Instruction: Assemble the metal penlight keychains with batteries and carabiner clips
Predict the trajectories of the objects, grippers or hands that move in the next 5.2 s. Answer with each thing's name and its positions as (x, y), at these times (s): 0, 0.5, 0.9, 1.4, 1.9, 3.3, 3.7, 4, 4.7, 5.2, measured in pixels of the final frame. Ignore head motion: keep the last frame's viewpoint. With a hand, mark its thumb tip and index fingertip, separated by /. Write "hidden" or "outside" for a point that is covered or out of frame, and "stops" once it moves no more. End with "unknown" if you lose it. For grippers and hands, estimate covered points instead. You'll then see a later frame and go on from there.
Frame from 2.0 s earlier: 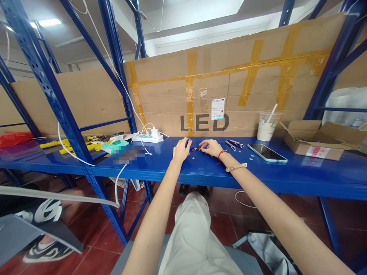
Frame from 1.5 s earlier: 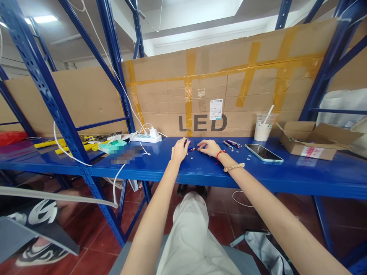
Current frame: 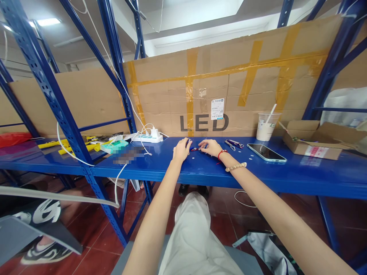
blue metal penlight: (187, 143) (187, 143) (187, 143) (188, 144) (191, 147) stops
left hand: (191, 141)/(191, 141) (191, 141)/(191, 142) (191, 141)/(191, 142) (192, 142)/(192, 143) (195, 148)/(195, 147) (194, 147)/(195, 146) (194, 147)/(195, 148) (196, 148)/(196, 150) stops
right hand: (202, 149)/(199, 147) (202, 149)/(198, 147) (202, 149)/(199, 146) (202, 149)/(199, 147) (198, 147)/(196, 146) (196, 145)/(194, 143) (196, 146)/(194, 145) stops

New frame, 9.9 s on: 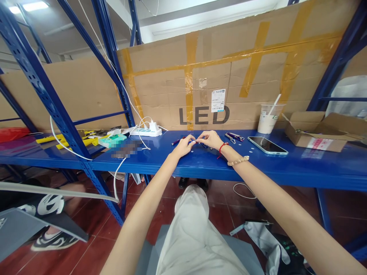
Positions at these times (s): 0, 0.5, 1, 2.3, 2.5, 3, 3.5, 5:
blue metal penlight: (192, 141) (191, 140) (191, 140) (185, 136) stops
left hand: (195, 141)/(196, 141) (195, 141)/(196, 140) (195, 141)/(196, 140) (188, 134)/(187, 133) (188, 134)/(187, 133) (189, 133)/(189, 134) (193, 134)/(189, 137) (190, 138)/(189, 138)

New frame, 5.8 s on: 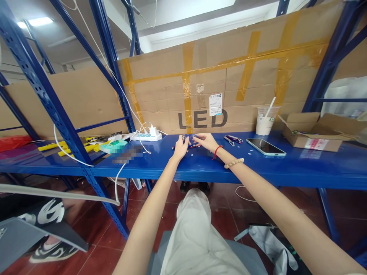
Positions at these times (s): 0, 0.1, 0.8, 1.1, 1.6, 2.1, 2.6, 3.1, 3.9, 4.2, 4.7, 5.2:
right hand: (191, 139)/(191, 138) (191, 139)/(190, 139) (192, 138)/(193, 140) (192, 138)/(193, 140) (191, 148)/(191, 146) (193, 148)/(193, 149) (193, 148)/(195, 150) (192, 140)/(192, 140) (191, 146)/(190, 145) (190, 147)/(190, 147) (191, 147)/(192, 149) (193, 142)/(195, 146)

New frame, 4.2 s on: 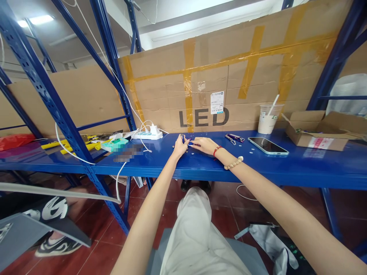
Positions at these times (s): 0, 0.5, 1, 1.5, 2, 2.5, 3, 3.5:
left hand: (188, 140)/(186, 139) (189, 140)/(187, 138) (191, 138)/(187, 139) (191, 139)/(194, 139) (191, 138)/(194, 139) (189, 138)/(192, 140) (192, 142)/(193, 140) (193, 142)/(195, 142)
right hand: (191, 146)/(191, 145) (191, 146)/(192, 147) (194, 141)/(195, 145) (195, 135)/(196, 139) (195, 137)/(195, 140) (194, 138)/(193, 140) (197, 141)/(191, 136) (194, 140)/(191, 140)

